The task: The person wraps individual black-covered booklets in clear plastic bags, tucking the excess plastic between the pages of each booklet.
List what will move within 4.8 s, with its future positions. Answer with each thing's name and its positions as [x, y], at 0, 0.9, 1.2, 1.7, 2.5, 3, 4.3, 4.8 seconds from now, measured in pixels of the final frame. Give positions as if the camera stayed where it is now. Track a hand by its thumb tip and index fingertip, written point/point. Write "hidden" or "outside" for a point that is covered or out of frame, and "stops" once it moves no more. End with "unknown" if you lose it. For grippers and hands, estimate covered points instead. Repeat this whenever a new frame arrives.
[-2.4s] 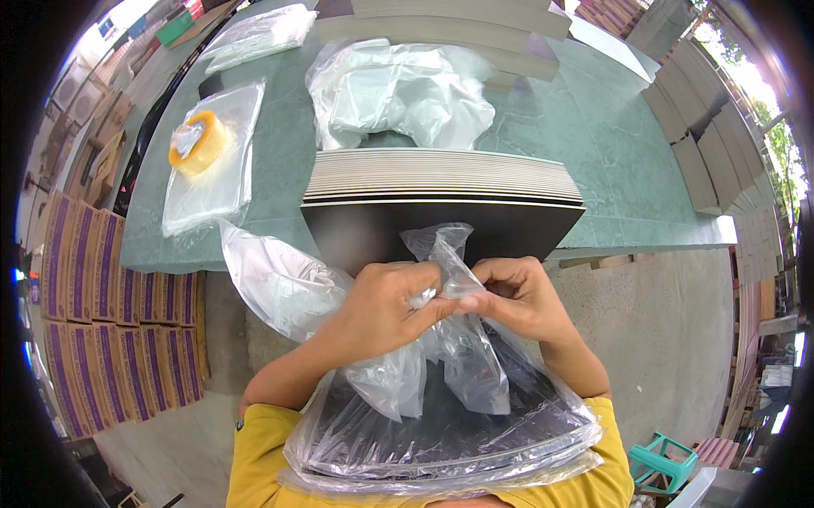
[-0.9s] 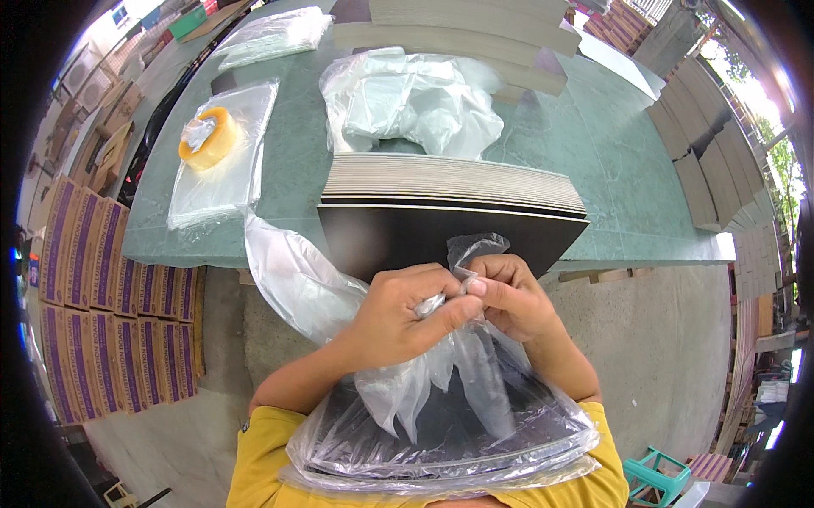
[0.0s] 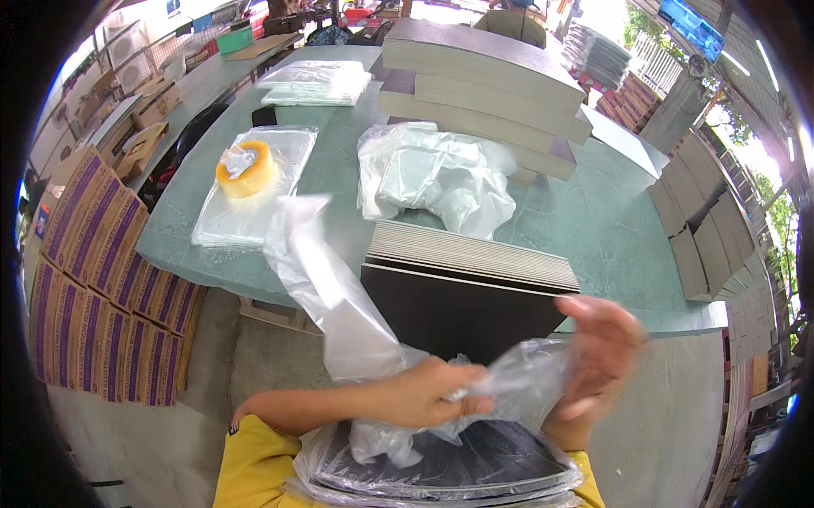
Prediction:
bunch of clear plastic bags: [350, 317] [337, 316] [318, 313] [324, 289] [315, 318] [267, 303] [304, 326] [288, 341]
clear plastic bag: [521, 378] [484, 398] [485, 385] [537, 345] [534, 366] [463, 330] [439, 404] [434, 421]
black-and-white booklet: [458, 315] [458, 315] [458, 315] [458, 315] [458, 315] [445, 343] [439, 402] [435, 416]
left hand: [487, 411]/[493, 390] [436, 458]/[451, 441] [409, 367]/[415, 357] [423, 397]/[428, 381] [381, 413]/[369, 407] [336, 310]/[376, 256] [352, 375]/[359, 372] [339, 371]/[339, 361]
right hand: [539, 392]/[560, 348] [500, 436]/[487, 424] [566, 465]/[542, 455] [581, 353]/[577, 331] [666, 302]/[685, 278] [584, 341]/[578, 292] [496, 396]/[490, 393] [514, 381]/[504, 380]

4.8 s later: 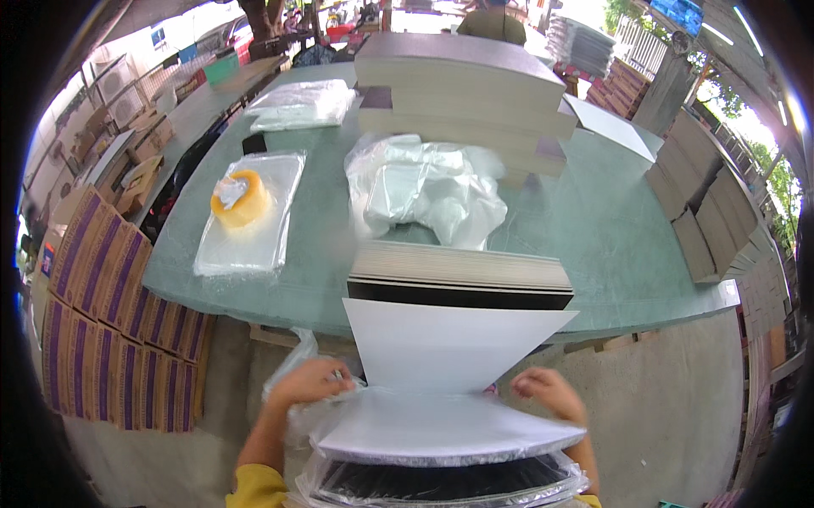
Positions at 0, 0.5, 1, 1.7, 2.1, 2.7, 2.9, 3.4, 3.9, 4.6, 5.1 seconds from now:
bunch of clear plastic bags: [295, 362] [324, 365] [415, 348] [414, 373] [395, 396] [397, 371] [372, 369] [376, 375] [289, 312] [274, 307] [324, 326]
clear plastic bag: [445, 432] [446, 459] [448, 439] stops
clear plastic bag: hidden hidden [459, 372] [467, 376] [450, 385] [445, 382] [433, 385] [501, 363] [428, 370] [420, 328] [466, 386]
black-and-white booklet: [445, 427] [446, 459] [448, 436] stops
left hand: [347, 388]/[346, 379] [414, 412]/[421, 404] [434, 363]/[433, 318] [411, 382]/[442, 345] [425, 413]/[420, 375] [407, 372]/[420, 345] [383, 375]/[389, 343] [333, 359]/[350, 344] [344, 352]/[343, 348] [427, 385]/[428, 352] [417, 395]/[449, 350]
right hand: [523, 386]/[514, 386] [443, 421]/[431, 416] [470, 392]/[465, 344] [507, 357]/[509, 375] [464, 388]/[472, 377] [524, 326]/[517, 358] [490, 354]/[488, 369] [565, 317]/[543, 330] [469, 368]/[470, 367] [465, 404]/[475, 387] [476, 385]/[464, 377]

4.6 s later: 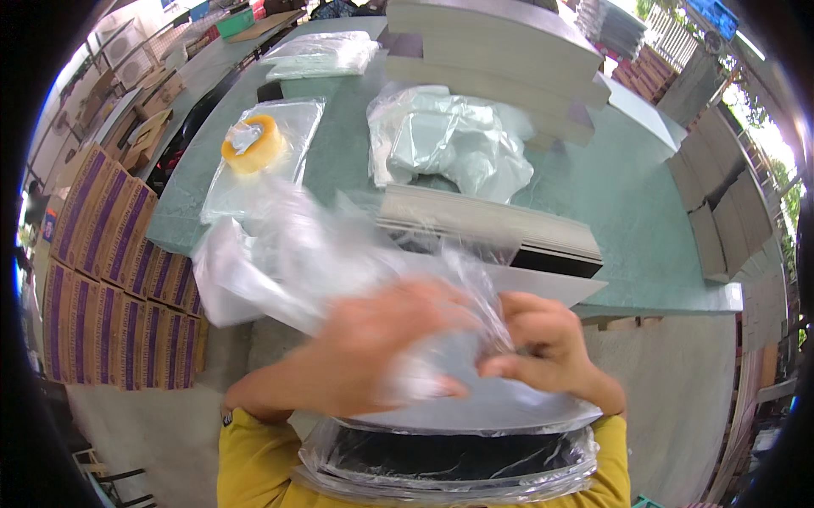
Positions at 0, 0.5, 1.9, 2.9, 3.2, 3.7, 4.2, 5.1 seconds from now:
bunch of clear plastic bags: [280, 260] [334, 281] [328, 279] [284, 240] [323, 226] [325, 316] [327, 307] [350, 322]
clear plastic bag: [439, 286] [483, 350] [460, 363] [460, 308] [462, 304] [420, 403] [468, 397] [453, 412]
black-and-white booklet: [509, 286] [509, 286] [509, 286] [451, 316] [463, 316] [424, 397] [470, 394] [453, 412]
left hand: [446, 348]/[450, 312] [433, 358]/[471, 310] [385, 410]/[400, 401] [339, 303]/[347, 235] [327, 293]/[339, 253] [366, 349]/[366, 344] [355, 357]/[365, 341] [431, 366]/[435, 360]
right hand: [485, 369]/[496, 352] [492, 350]/[479, 341] [500, 389]/[502, 365] [599, 312]/[605, 283] [599, 324]/[595, 309] [491, 350]/[488, 347] [570, 334]/[545, 329] [447, 373]/[440, 367]

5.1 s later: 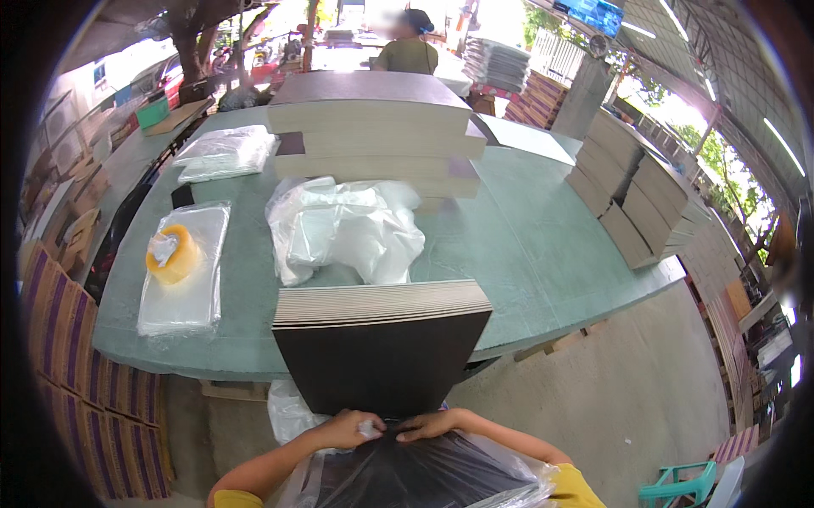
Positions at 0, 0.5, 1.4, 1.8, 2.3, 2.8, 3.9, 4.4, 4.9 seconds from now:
bunch of clear plastic bags: [293, 409] [296, 410] [261, 418] [267, 418] [280, 410] [275, 414] [287, 396] [299, 427] [278, 380]
clear plastic bag: [413, 472] [396, 482] stops
clear plastic bag: hidden [381, 387] [374, 391] [395, 382] [412, 390] [390, 424] [397, 407] [374, 394] [418, 407]
black-and-white booklet: [413, 472] [396, 480] stops
left hand: [378, 435]/[381, 429] [274, 347]/[285, 348] [337, 380]/[324, 357] [396, 432]/[382, 389] [226, 353]/[244, 364] [312, 403]/[300, 409] [394, 404]/[383, 401] [264, 389]/[261, 388] [377, 427]/[386, 408]
right hand: [396, 439]/[390, 435] [398, 400]/[391, 389] [413, 403]/[422, 393] [416, 402]/[406, 374] [478, 344]/[468, 351] [422, 404]/[414, 398] [397, 379]/[402, 397] [454, 383]/[453, 397] [410, 415]/[397, 386]

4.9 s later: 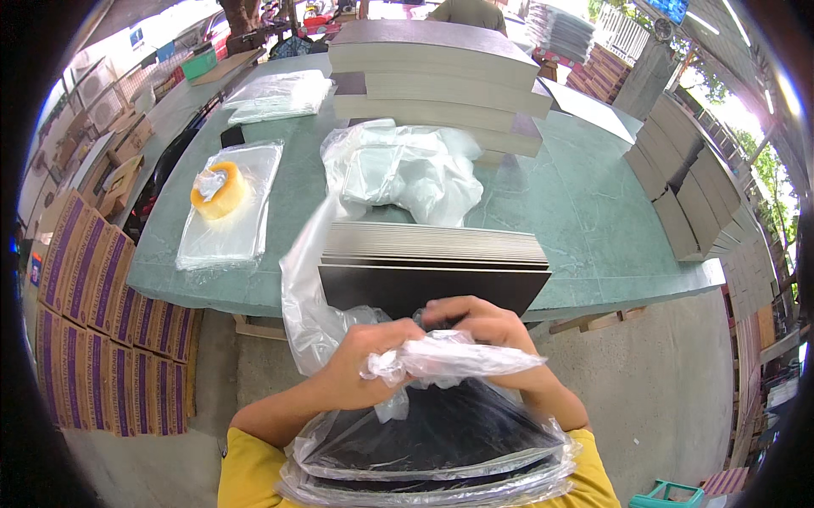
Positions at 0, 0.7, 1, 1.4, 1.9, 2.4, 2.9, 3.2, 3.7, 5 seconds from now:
bunch of clear plastic bags: [315, 317] [304, 301] [264, 295] [316, 324] [287, 309] [247, 292] [270, 293] [286, 326] [314, 353] [323, 347]
clear plastic bag: [458, 358] [411, 387] [425, 369] [476, 385] [486, 336] [417, 316] [416, 354] [430, 365] [428, 379] [424, 439]
black-and-white booklet: [432, 292] [432, 292] [432, 292] [432, 292] [432, 292] [419, 320] [421, 361] [429, 367] [428, 380] [424, 434]
left hand: [413, 376]/[425, 356] [330, 405]/[354, 397] [327, 354]/[342, 337] [383, 449]/[399, 440] [355, 397]/[349, 389] [323, 323]/[326, 270] [309, 350]/[306, 323] [303, 365]/[310, 354] [342, 368]/[342, 366] [436, 347]/[446, 331]
right hand: [449, 366]/[440, 333] [465, 398]/[471, 386] [518, 434]/[536, 422] [526, 362]/[517, 347] [593, 283]/[595, 274] [562, 326]/[546, 275] [563, 345]/[567, 336] [511, 360]/[505, 349] [476, 369]/[471, 366] [403, 394]/[398, 388]

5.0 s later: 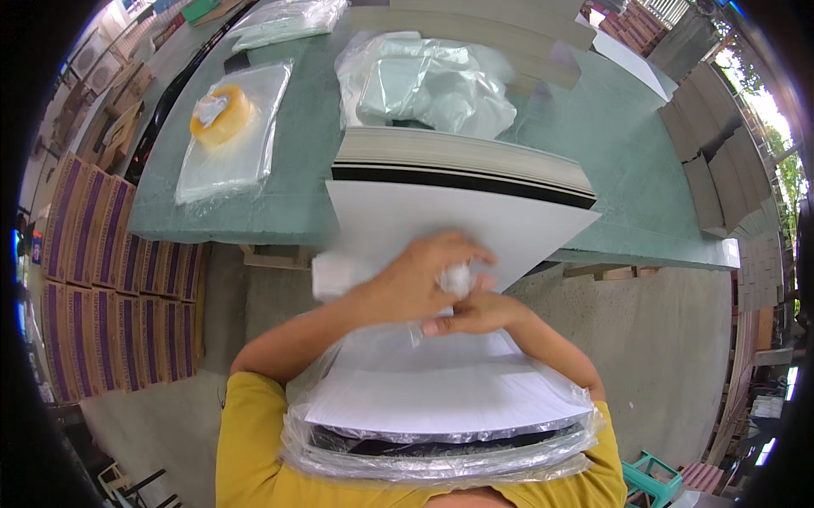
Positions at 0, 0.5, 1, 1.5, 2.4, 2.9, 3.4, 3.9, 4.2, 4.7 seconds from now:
bunch of clear plastic bags: [337, 276] [380, 303] [403, 292] [391, 281] [362, 234] [309, 266] [367, 276] [379, 272] [271, 246] [337, 225]
clear plastic bag: hidden [435, 303] [415, 318] [406, 317] [408, 298] [452, 240] [460, 275] [456, 277] [420, 247] [527, 224]
left hand: [467, 281]/[480, 263] [430, 280]/[431, 254] [402, 246]/[389, 244] [387, 246]/[377, 229] [382, 221]/[368, 214] [232, 197]/[260, 204] [425, 283]/[408, 272] [436, 273]/[422, 264] [247, 206]/[224, 196] [456, 243]/[460, 235]
right hand: [424, 332]/[417, 324] [469, 292]/[456, 289] [423, 382]/[415, 362] [525, 271]/[536, 262] [449, 316]/[442, 306] [516, 273]/[507, 273] [522, 272]/[502, 272] [519, 230]/[504, 273] [493, 294]/[499, 298] [544, 255]/[522, 253]

